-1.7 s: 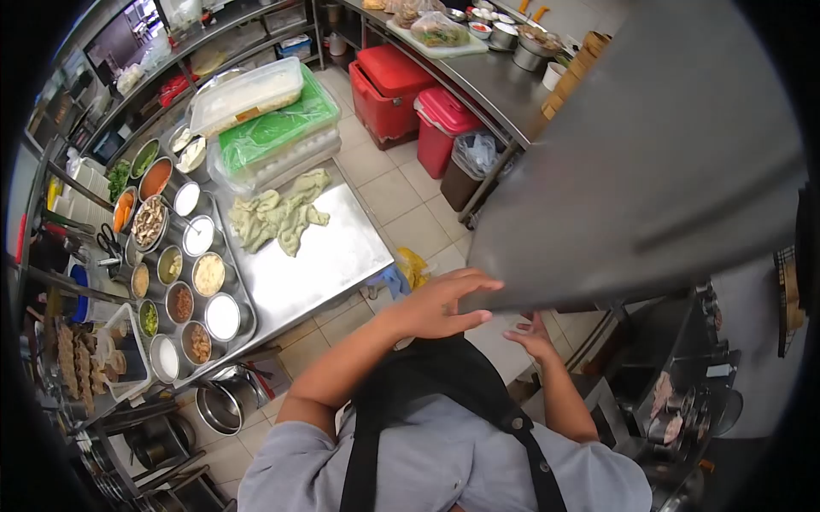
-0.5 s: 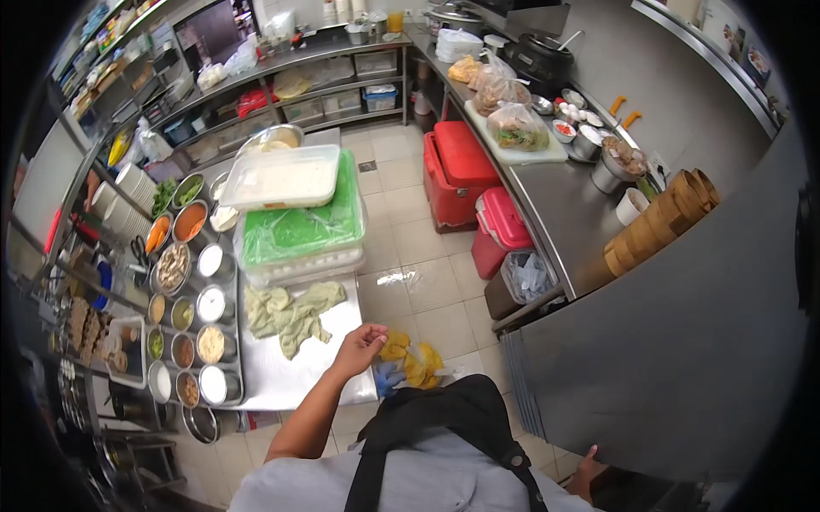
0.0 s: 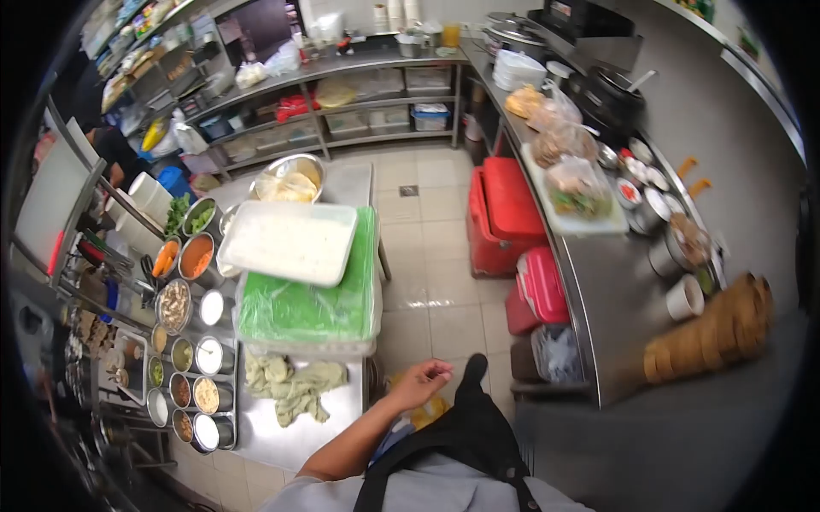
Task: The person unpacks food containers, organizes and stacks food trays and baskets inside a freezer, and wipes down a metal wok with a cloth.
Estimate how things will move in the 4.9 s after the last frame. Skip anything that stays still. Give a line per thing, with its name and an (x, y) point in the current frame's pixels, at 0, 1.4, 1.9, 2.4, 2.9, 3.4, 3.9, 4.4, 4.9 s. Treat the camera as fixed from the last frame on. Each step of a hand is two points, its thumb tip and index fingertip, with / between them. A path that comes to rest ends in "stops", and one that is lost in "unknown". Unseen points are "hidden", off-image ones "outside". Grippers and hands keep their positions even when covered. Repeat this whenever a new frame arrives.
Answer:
stack of white dumpling trays: (518, 70) (518, 70) (518, 70) (517, 70) (517, 79) (513, 54) (505, 148) (485, 304) (512, 422)
white plastic bag: (518, 68) (518, 68) (518, 68) (518, 69) (520, 78) (516, 51) (508, 146) (487, 306) (513, 426)
left hand: (447, 378)/(449, 372) (416, 88)/(417, 90) (449, 43)/(449, 47) (519, 52)/(521, 50) (528, 51)/(525, 52) (523, 16)/(523, 17) (509, 105)/(520, 102) (499, 297)/(500, 298) (507, 450)/(506, 447)
right hand: (546, 457)/(554, 457) (491, 104)/(497, 108) (486, 74)/(490, 74) (485, 84)/(493, 87) (437, 106)/(441, 114) (458, 95)/(465, 102) (491, 112)/(494, 118) (494, 284)/(488, 297) (506, 437)/(497, 460)

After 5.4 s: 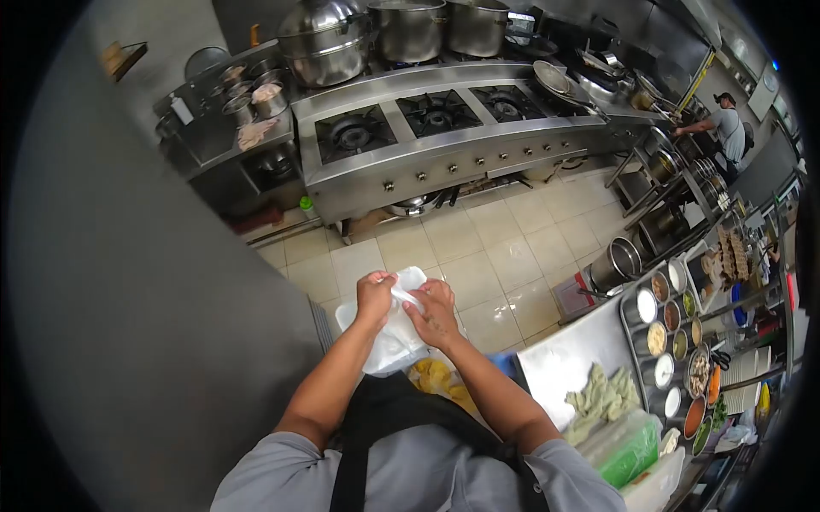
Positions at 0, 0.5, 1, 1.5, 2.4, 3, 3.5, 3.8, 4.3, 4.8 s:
stack of white dumpling trays: (387, 326) (373, 183) (390, 123) (406, 112) (404, 109) (401, 107) (391, 111) stops
white plastic bag: (389, 320) (375, 179) (388, 120) (405, 109) (403, 109) (402, 108) (392, 112) stops
left hand: (395, 273)/(395, 276) (370, 144)/(372, 145) (375, 89)/(376, 90) (409, 87)/(406, 78) (409, 95)/(410, 86) (396, 93)/(397, 90) (393, 101)/(394, 94) (430, 105)/(419, 100) (425, 108)/(418, 111) (411, 130)/(409, 130)
right hand: (407, 308)/(410, 295) (376, 165)/(386, 165) (400, 99)/(398, 99) (419, 97)/(414, 87) (419, 81)/(423, 73) (427, 90)/(425, 87) (421, 93)/(420, 92) (421, 91)/(421, 92) (422, 89)/(422, 89) (413, 88)/(408, 85)

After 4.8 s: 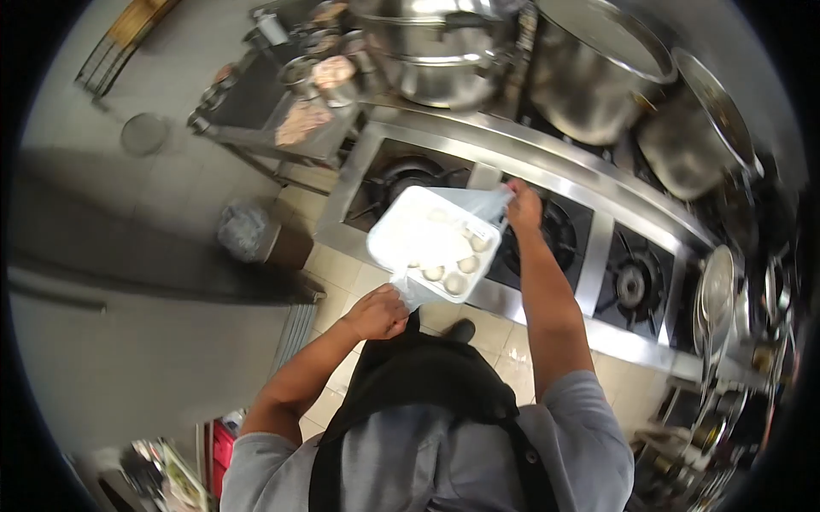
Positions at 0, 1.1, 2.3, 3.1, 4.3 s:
grey freezer door: (147, 365) (104, 351) (208, 446) stops
left hand: (404, 321)/(399, 320) (236, 300)/(230, 296) (424, 240)/(400, 216) (372, 217)/(366, 212) (363, 213)/(369, 212)
right hand: (516, 199)/(512, 188) (502, 257)/(508, 259) (417, 216)/(418, 208) (416, 179)/(428, 174) (471, 150)/(484, 158)

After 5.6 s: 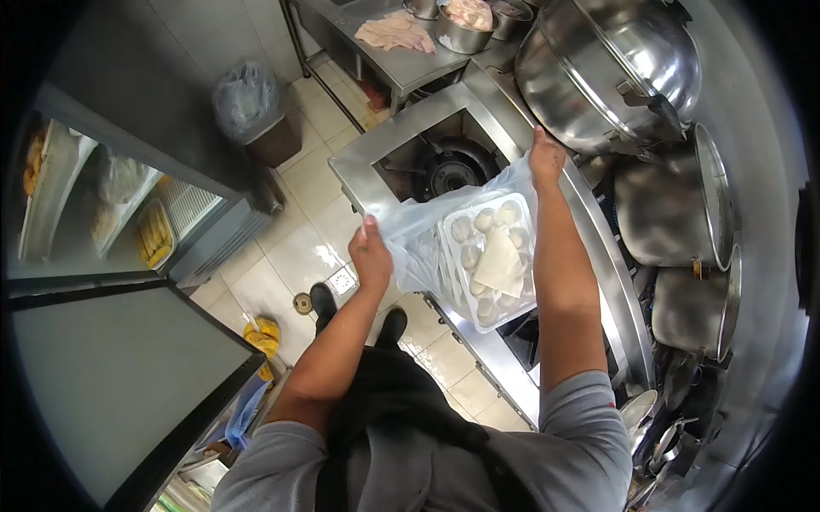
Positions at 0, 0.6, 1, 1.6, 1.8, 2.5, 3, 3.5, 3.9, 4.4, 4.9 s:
stack of white dumpling trays: (493, 260) (493, 260) (483, 248) (341, 317) (242, 336) (167, 365) (173, 356) (172, 317) (188, 258) (193, 222) (186, 207)
white plastic bag: (442, 239) (405, 261) (405, 268) (292, 278) (253, 281) (141, 286) (226, 339) (222, 300) (221, 279) (221, 259) (218, 246)
left hand: (371, 220)/(384, 229) (344, 251)/(334, 250) (441, 234)/(438, 248) (308, 310)/(319, 288) (222, 321)/(242, 303) (153, 351)/(166, 337) unknown
right hand: (539, 129)/(535, 147) (568, 224)/(556, 229) (541, 242)/(506, 229) (421, 284)/(379, 273) (300, 284)/(277, 280) (147, 279)/(150, 281) (172, 329)/(177, 334) (178, 259)/(186, 261) (199, 229)/(198, 241) (217, 206)/(215, 212) (220, 230)/(221, 220)

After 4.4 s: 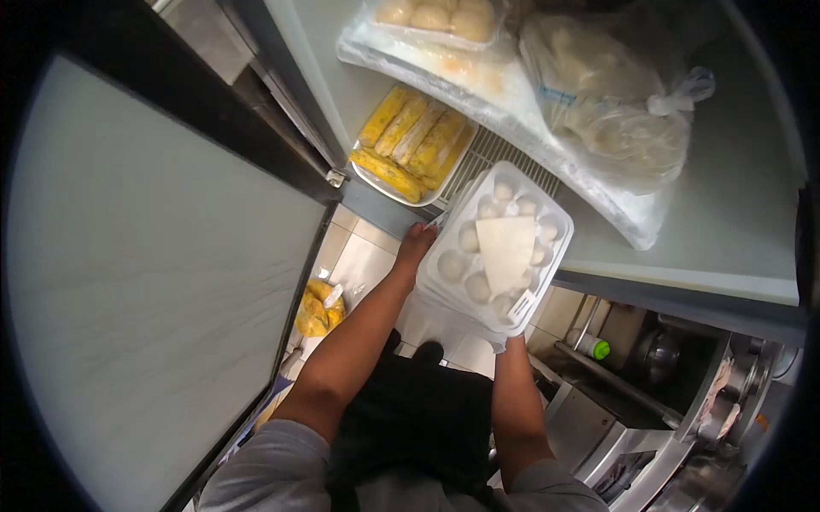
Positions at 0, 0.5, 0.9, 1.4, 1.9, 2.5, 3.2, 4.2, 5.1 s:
stack of white dumpling trays: (497, 252) (514, 218) (515, 221) (513, 220) (515, 225) (521, 256) (525, 222) (527, 216) (527, 216)
white plastic bag: (455, 326) (463, 297) (473, 290) (472, 286) (456, 278) (450, 301) (525, 337) hidden hidden
left hand: (434, 228)/(439, 234) (447, 222)/(445, 229) (443, 230)/(444, 228) (441, 239)/(441, 225) (446, 214)/(454, 211) (445, 280)/(445, 265) (474, 267)/(466, 231) (393, 209)/(371, 195) (383, 199)/(383, 188)
right hand: (530, 281)/(510, 265) (492, 293)/(499, 276) (491, 287)/(495, 272) (500, 286)/(498, 264) (480, 286)/(488, 260) (482, 305)/(490, 283) (549, 374)/(565, 358) (627, 235)/(630, 232) (604, 353)/(602, 348)

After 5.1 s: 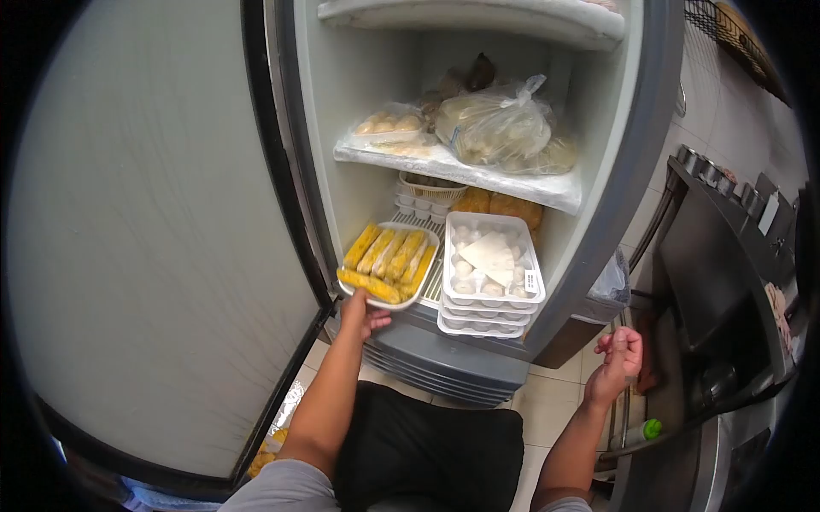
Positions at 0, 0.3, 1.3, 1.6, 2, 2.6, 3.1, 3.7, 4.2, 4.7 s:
white tray of yellow rolls: (388, 264) (373, 307) (397, 85) (409, 90) (407, 93) (404, 95) (404, 95) (404, 95) (404, 95) hidden
white basket of shrimp: (432, 184) (432, 184) (432, 184) (432, 184) (432, 184) (432, 184) (429, 186) (415, 200) (374, 253) (385, 287)
short stack of white molded trays: (422, 207) (422, 207) (422, 207) (422, 207) (422, 207) (424, 207) (422, 209) (406, 237) (381, 306) (405, 224)
left hand: (369, 294)/(370, 294) (350, 345)/(355, 324) (374, 85)/(391, 88) (379, 97)/(387, 105) (358, 94)/(364, 103) (419, 208)/(425, 214) (413, 204)/(417, 212) (391, 231)/(394, 237) (346, 287)/(344, 285) (341, 293)/(353, 288)
right hand: (623, 332)/(618, 333) (589, 338)/(586, 340) (602, 388)/(600, 392) (593, 396)/(591, 400) (555, 398)/(555, 401) (563, 461)/(563, 463) (554, 468)/(554, 468) (492, 406)/(512, 393) (488, 343)/(524, 331) (392, 333)/(399, 321)

